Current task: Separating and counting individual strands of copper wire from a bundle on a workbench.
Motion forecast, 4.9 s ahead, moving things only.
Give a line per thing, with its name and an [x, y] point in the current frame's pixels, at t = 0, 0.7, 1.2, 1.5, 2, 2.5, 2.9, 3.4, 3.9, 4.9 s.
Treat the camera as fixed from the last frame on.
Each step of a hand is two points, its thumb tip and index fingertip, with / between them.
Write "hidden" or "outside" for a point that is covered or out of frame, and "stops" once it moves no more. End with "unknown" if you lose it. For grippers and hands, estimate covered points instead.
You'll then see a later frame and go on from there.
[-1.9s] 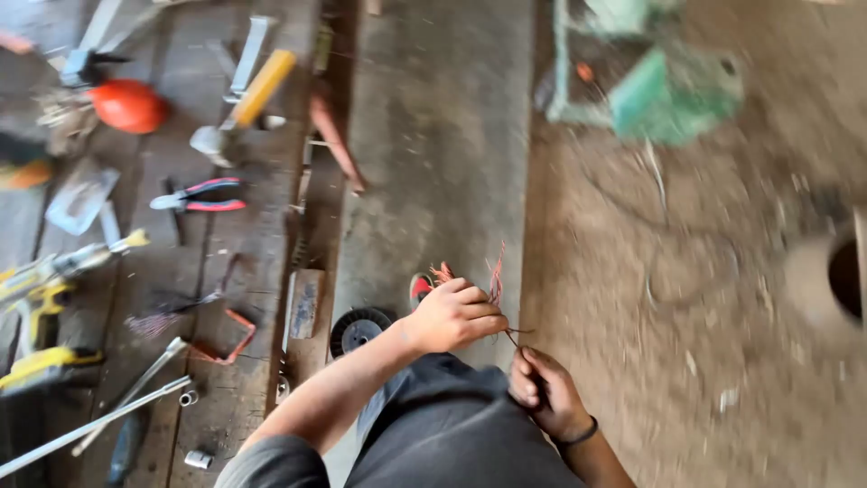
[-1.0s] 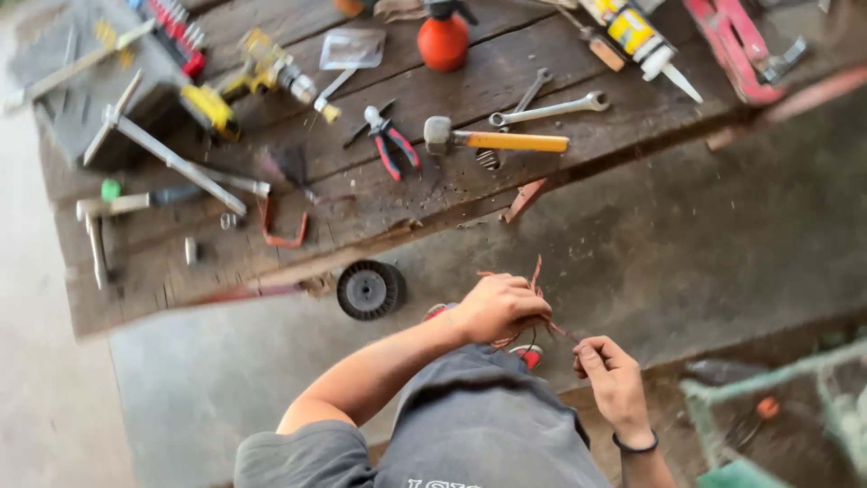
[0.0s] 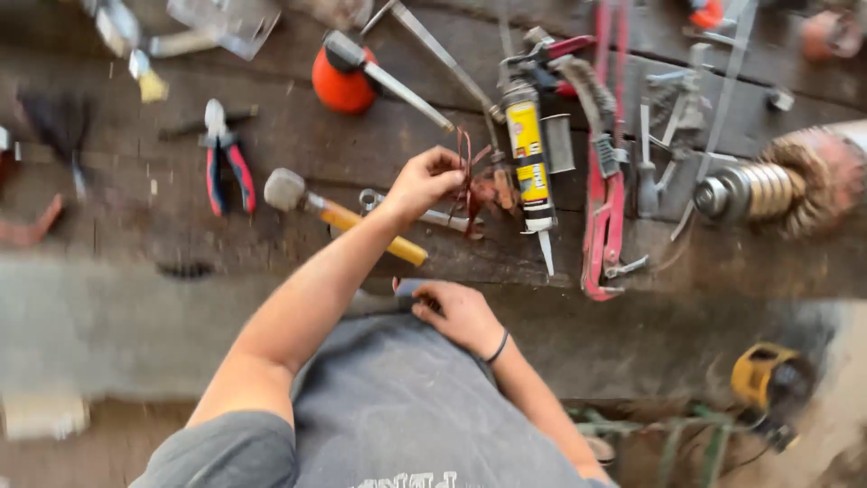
loose tangle of copper strands: [469, 183] [424, 178] stops
thick copper wire bundle: outside outside outside [9, 341] [48, 424] [91, 451] outside outside outside [128, 379]
left hand: [464, 176]/[463, 167] [50, 280]/[51, 276] outside/[15, 271] [53, 356]/[69, 356] [24, 360]/[96, 384] outside/[64, 389] outside/[69, 438] outside outside/[32, 465] [134, 409]/[151, 396]
right hand: [417, 309]/[416, 292] [268, 391]/[263, 375] [97, 384]/[76, 332] [36, 405]/[80, 368] [82, 487]/[142, 439] outside/[140, 460] outside outside outside/[146, 474] [121, 449]/[156, 420]

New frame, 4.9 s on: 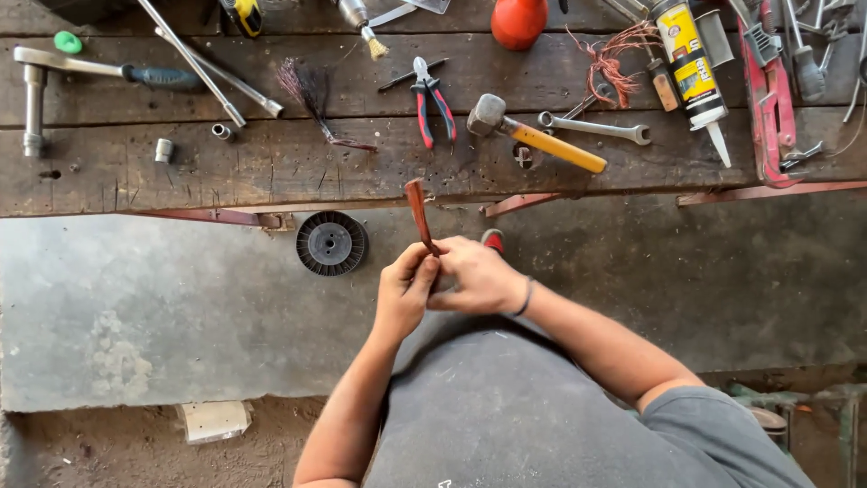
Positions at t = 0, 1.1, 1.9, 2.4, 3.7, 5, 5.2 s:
thick copper wire bundle: [427, 233] [505, 205] [515, 181] [513, 186] [455, 198] [462, 191] [463, 187]
yellow-handled hammer: [534, 137] [534, 137] [534, 137] [534, 137] [511, 182] [513, 179] [510, 172]
left hand: [434, 258]/[443, 249] [515, 212]/[516, 234] [524, 201]/[529, 212] [521, 198]/[513, 228] [444, 233]/[435, 220] [467, 219]/[477, 223] [468, 218]/[479, 220]
right hand: [420, 302]/[434, 285] [490, 197]/[476, 203] [514, 159]/[499, 154] [518, 145]/[513, 155] [506, 197]/[516, 184] [499, 178]/[505, 182] [496, 180]/[501, 171]

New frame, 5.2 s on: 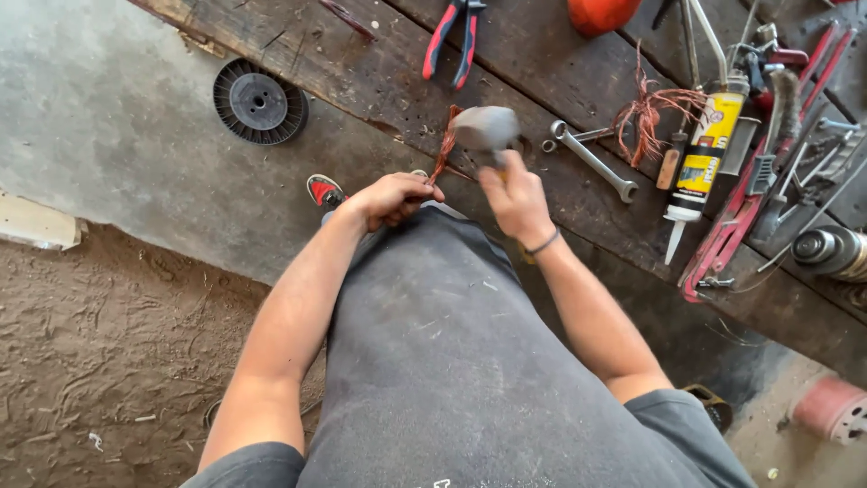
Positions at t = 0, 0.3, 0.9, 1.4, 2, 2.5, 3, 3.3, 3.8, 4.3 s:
yellow-handled hammer: [501, 169] [493, 177] [499, 175] [485, 173] [488, 177] [497, 183] [502, 170] [492, 171] [494, 189] [480, 165]
left hand: [431, 188]/[441, 196] [435, 196]/[431, 186] [426, 178]/[417, 174] [445, 181]/[435, 191] [443, 180]/[432, 184] [402, 168]/[403, 158] [403, 166]/[404, 154] [406, 166]/[407, 157] [429, 182]/[414, 175] [433, 160]/[442, 173]
right hand: [483, 171]/[493, 163] [480, 177]/[489, 178] [485, 179]/[498, 171] [476, 178]/[484, 183] [476, 187]/[497, 182] [486, 190]/[499, 187] [486, 173]/[501, 176] [479, 177]/[494, 181] [488, 197]/[488, 197] [473, 170]/[480, 176]

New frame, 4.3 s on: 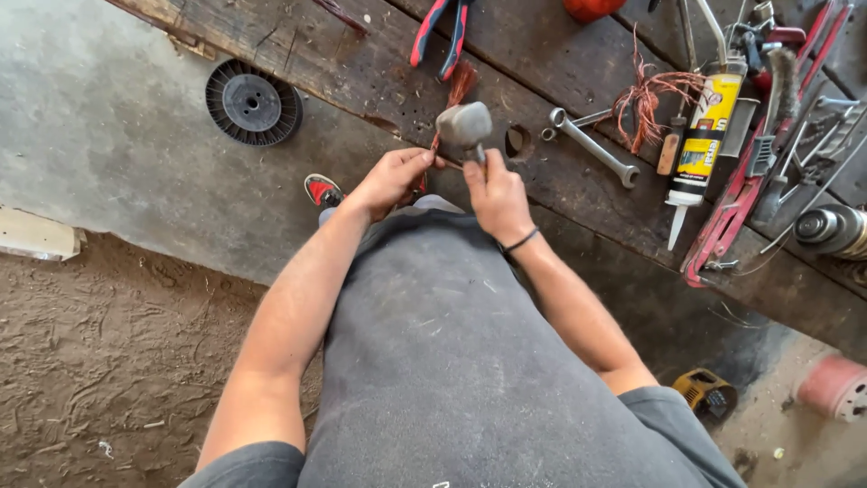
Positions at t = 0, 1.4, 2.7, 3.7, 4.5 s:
thick copper wire bundle: [440, 131] [433, 130] [431, 137] [432, 135] [426, 121]
left hand: [430, 155]/[440, 167] [412, 154]/[410, 177] [403, 142]/[427, 174] [428, 180]/[441, 177] [423, 175]/[432, 174]
right hand: [471, 163]/[479, 168] [466, 168]/[474, 172] [462, 163]/[478, 162] [464, 173]/[477, 166] [468, 157]/[482, 149]

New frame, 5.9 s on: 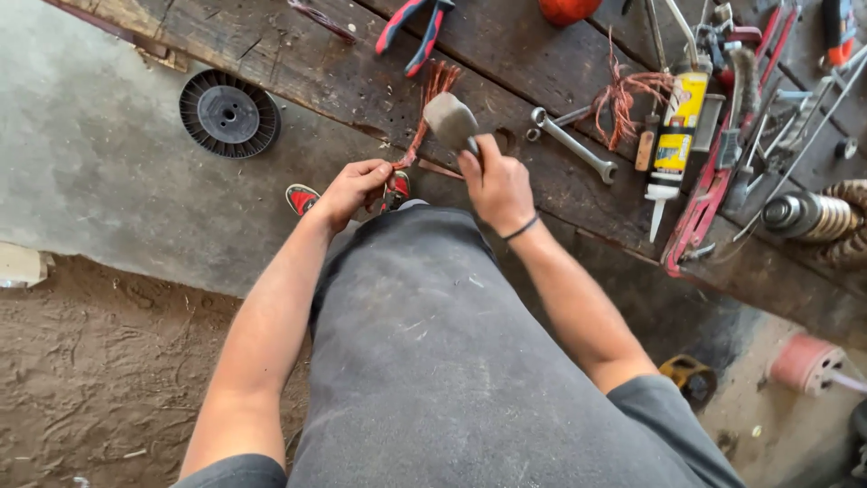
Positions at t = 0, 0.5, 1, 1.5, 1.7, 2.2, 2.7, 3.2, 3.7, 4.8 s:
thick copper wire bundle: [419, 133] [415, 134] [416, 122] [414, 131] [422, 135] [419, 127] [430, 121] [418, 114] [407, 129] [427, 111]
yellow-handled hammer: [471, 148] [480, 127] [479, 167] [459, 144] [471, 154] [464, 156] [467, 172] [464, 150] [447, 149] [470, 161]
left hand: [391, 165]/[394, 186] [385, 176]/[387, 199] [380, 160]/[387, 180] [382, 153]/[397, 178] [386, 152]/[401, 179] [385, 148]/[403, 170] [408, 175]/[401, 166] [385, 142]/[389, 157] [390, 142]/[406, 168] [400, 144]/[412, 167]
right hand: [463, 155]/[473, 151] [469, 129]/[483, 138] [474, 172]/[468, 180] [446, 151]/[459, 154] [455, 160]/[470, 156] [450, 163]/[463, 164] [458, 178]/[465, 176] [453, 160]/[466, 158] [433, 160]/[450, 160] [456, 165]/[466, 169]

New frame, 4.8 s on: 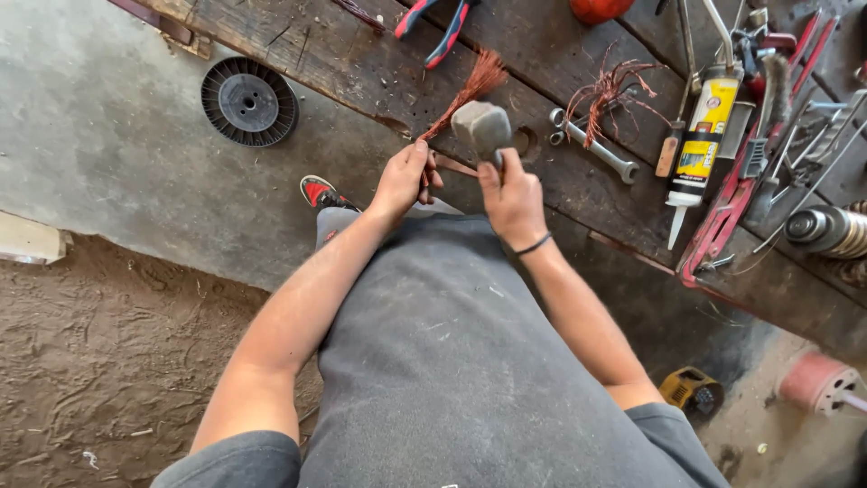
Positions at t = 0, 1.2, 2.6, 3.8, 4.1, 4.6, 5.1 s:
thick copper wire bundle: [452, 108] [454, 146] [473, 133] [482, 134] [463, 147] hidden hidden
yellow-handled hammer: [494, 160] [491, 141] [524, 177] [539, 145] [539, 145] [539, 145] hidden
left hand: [424, 141]/[435, 163] [433, 177]/[414, 166] [454, 173]/[446, 179] [455, 197]/[453, 194] [384, 221]/[384, 191] [205, 233]/[213, 219] [147, 257]/[159, 244]
right hand: [480, 164]/[489, 168] [483, 149]/[496, 153] [520, 178]/[512, 187] [463, 177]/[448, 166] [469, 191]/[458, 189] [496, 241]/[495, 256] [485, 323]/[515, 321]

